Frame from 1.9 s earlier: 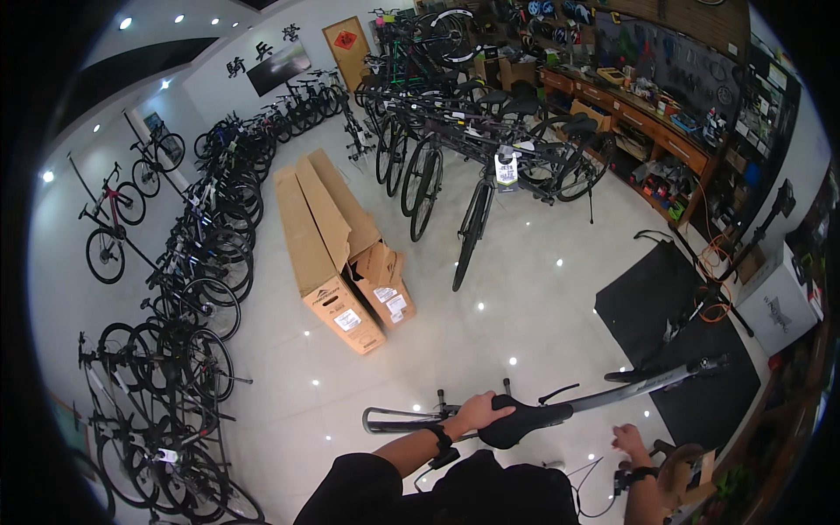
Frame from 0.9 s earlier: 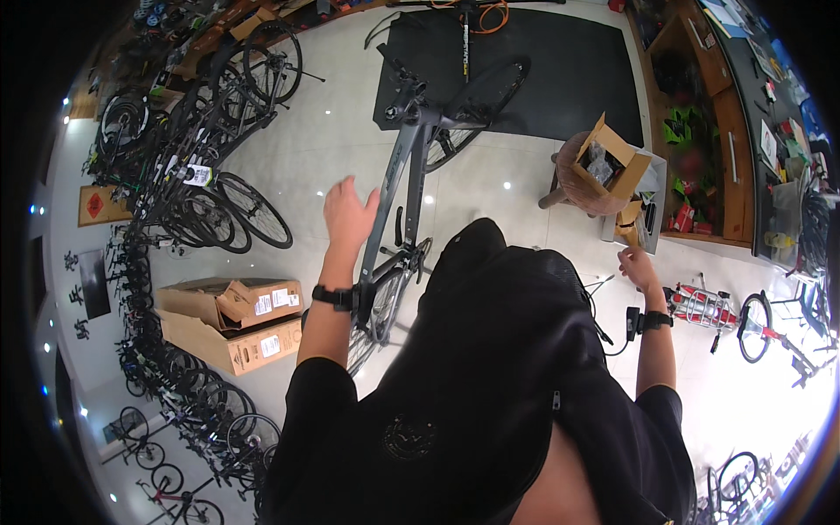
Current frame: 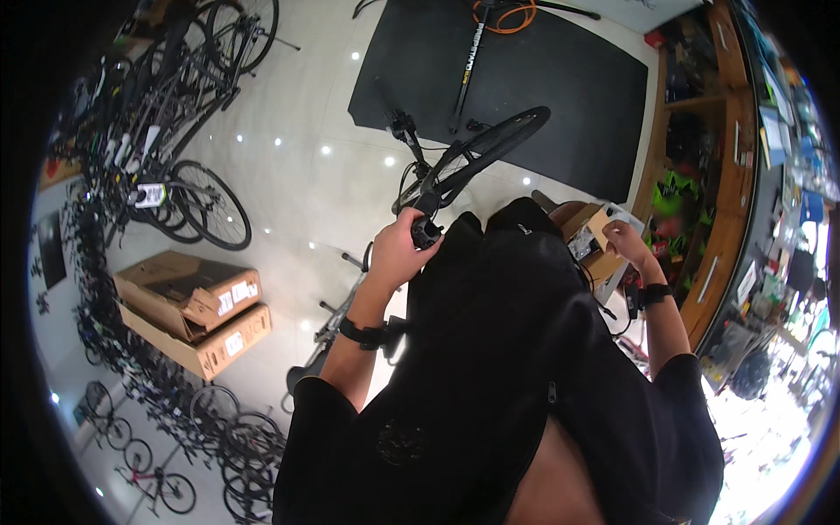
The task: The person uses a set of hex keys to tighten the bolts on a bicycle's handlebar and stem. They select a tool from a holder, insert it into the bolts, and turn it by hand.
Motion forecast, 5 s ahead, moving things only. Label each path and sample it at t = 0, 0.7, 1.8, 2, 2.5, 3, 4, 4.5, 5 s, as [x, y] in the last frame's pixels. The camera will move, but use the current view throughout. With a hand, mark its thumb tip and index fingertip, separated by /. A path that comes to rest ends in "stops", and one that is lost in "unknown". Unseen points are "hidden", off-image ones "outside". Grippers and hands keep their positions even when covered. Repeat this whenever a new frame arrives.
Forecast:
grey bicycle: [409, 217] [408, 235] [406, 243] [392, 254] [392, 259] [403, 246] stops
left hand: [441, 238]/[422, 218] [433, 247]/[409, 225] [412, 220]/[399, 235] [402, 219]/[402, 262] [415, 227]/[402, 255] [503, 198]/[494, 206] [665, 84]/[665, 85] [678, 143]/[679, 139] [580, 129]/[577, 129]
right hand: [605, 229]/[605, 234] [625, 72]/[624, 77] [486, 19]/[489, 18] [473, 46]/[472, 44] [495, 128]/[489, 121] [359, 82]/[364, 72] [402, 95]/[401, 88] outside outside

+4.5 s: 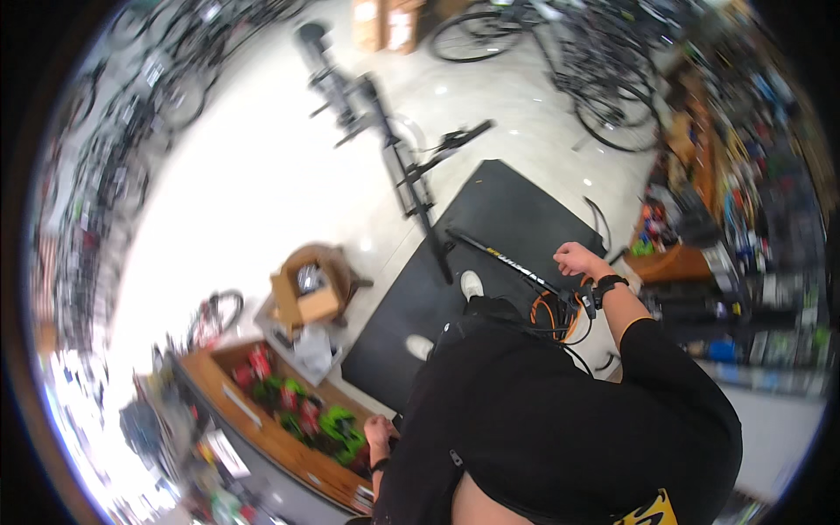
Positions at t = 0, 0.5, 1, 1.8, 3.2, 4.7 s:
hex key set in green holder: hidden hidden hidden hidden [741, 234] [671, 123]
left hand: [382, 414]/[386, 418] [412, 283]/[414, 283] [568, 169]/[565, 173] [576, 138]/[573, 142] [735, 234]/[734, 230] [679, 128]/[674, 129]
right hand: [556, 256]/[557, 260] [606, 306]/[609, 313] [597, 321]/[596, 326] [605, 272]/[600, 270] [626, 162]/[621, 161] [664, 100]/[657, 116]

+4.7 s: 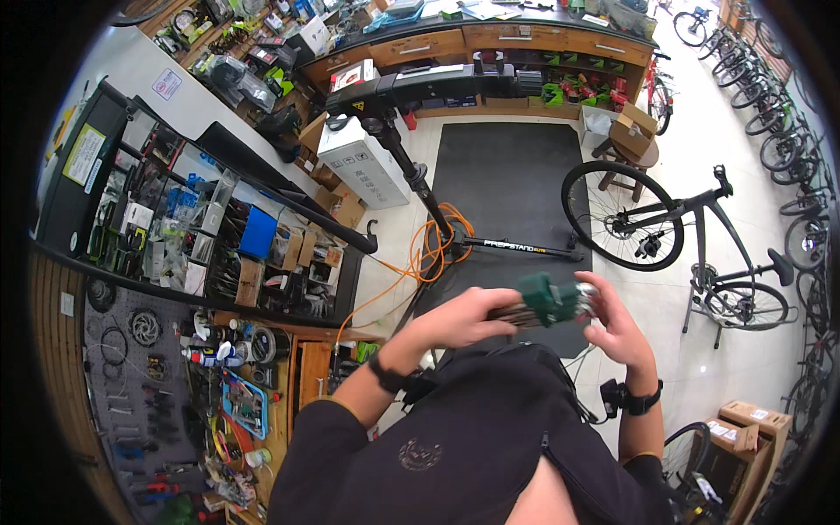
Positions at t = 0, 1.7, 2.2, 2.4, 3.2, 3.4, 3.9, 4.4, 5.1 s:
hex key set in green holder: [546, 301] [569, 163] [564, 185] [578, 210] [599, 202] [628, 195] [694, 200] [691, 205] [612, 72]
black bike repair stand: [413, 177] [413, 177] [413, 177] [426, 160] [394, 180] [406, 183] [411, 198] stops
left hand: [513, 332]/[527, 310] [211, 269]/[197, 280] [410, 141]/[388, 129] [415, 136]/[393, 127] [383, 152]/[378, 145] [392, 154]/[381, 148] [540, 182]/[536, 173] [584, 150]/[580, 146] [528, 78]/[527, 80]
right hand: [581, 332]/[581, 278] [576, 148]/[583, 148] [574, 172]/[582, 176] [587, 203]/[597, 206] [607, 197]/[617, 202] [636, 193]/[646, 198] [702, 201]/[709, 206] [700, 209]/[707, 215] [617, 71]/[625, 74]

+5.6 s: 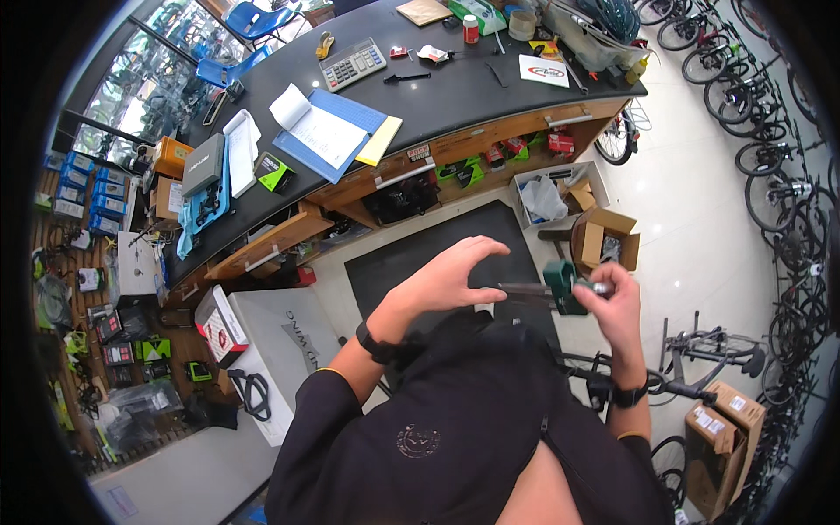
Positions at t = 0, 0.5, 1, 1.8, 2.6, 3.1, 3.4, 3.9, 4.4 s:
hex key set in green holder: [562, 287] [462, 167] [485, 122] [604, 213] [503, 117] [471, 79] [466, 68] hidden hidden
silver hex key: hidden hidden hidden hidden [671, 217] [548, 364] [529, 426] [521, 502] [612, 453]
left hand: [501, 294]/[506, 250] [461, 204]/[468, 190] [478, 162]/[488, 156] [578, 233]/[575, 231] [493, 127]/[490, 128] [467, 91]/[467, 88] [462, 83]/[446, 71] [597, 232]/[603, 216] [645, 372]/[650, 370]
right hand: [578, 290]/[595, 288] [496, 135]/[505, 137] [496, 138]/[506, 136] [616, 245]/[623, 242] [674, 248]/[666, 252] [543, 377]/[539, 372] [522, 414]/[523, 408] [510, 487]/[510, 481] [594, 457]/[591, 449]

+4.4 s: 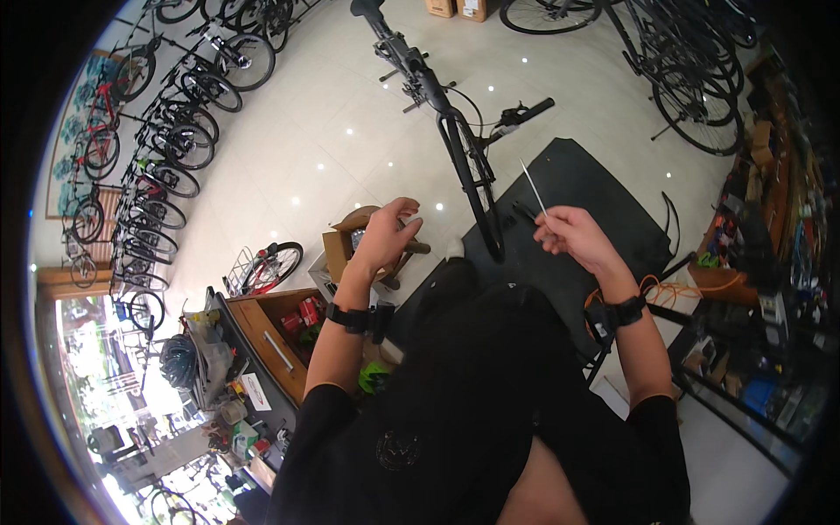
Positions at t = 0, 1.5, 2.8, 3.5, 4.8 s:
silver hex key: [534, 190] [429, 82] [444, 77] [433, 80] [434, 87]
left hand: [418, 221]/[416, 208] [432, 65]/[432, 75] [444, 64]/[447, 70] [436, 62]/[435, 74] [431, 63]/[442, 70]
right hand: [549, 218]/[541, 226] [423, 82]/[433, 89] [429, 81]/[436, 83] [429, 81]/[428, 86] [433, 75]/[426, 84]

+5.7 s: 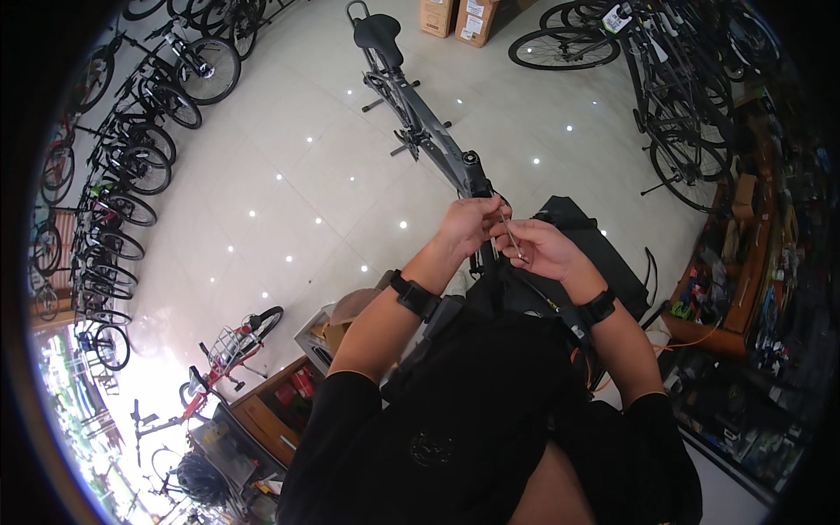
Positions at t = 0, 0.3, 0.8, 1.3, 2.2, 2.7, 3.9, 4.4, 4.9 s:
silver hex key: [512, 238] [505, 233] [509, 235] [504, 232] [492, 246] [492, 250] [491, 244] [491, 243] [494, 250]
left hand: [496, 196]/[501, 203] [502, 198]/[504, 212] [497, 197]/[507, 203] [492, 194]/[502, 202] [482, 215]/[484, 220] [483, 221]/[483, 223] [491, 216]/[487, 224] stops
right hand: [511, 220]/[498, 234] [503, 227]/[498, 236] [511, 222]/[499, 235] [508, 227]/[498, 239] [492, 239]/[488, 251] [490, 243]/[486, 255] [479, 269]/[487, 265] [489, 266]/[489, 274] [483, 281]/[496, 277]

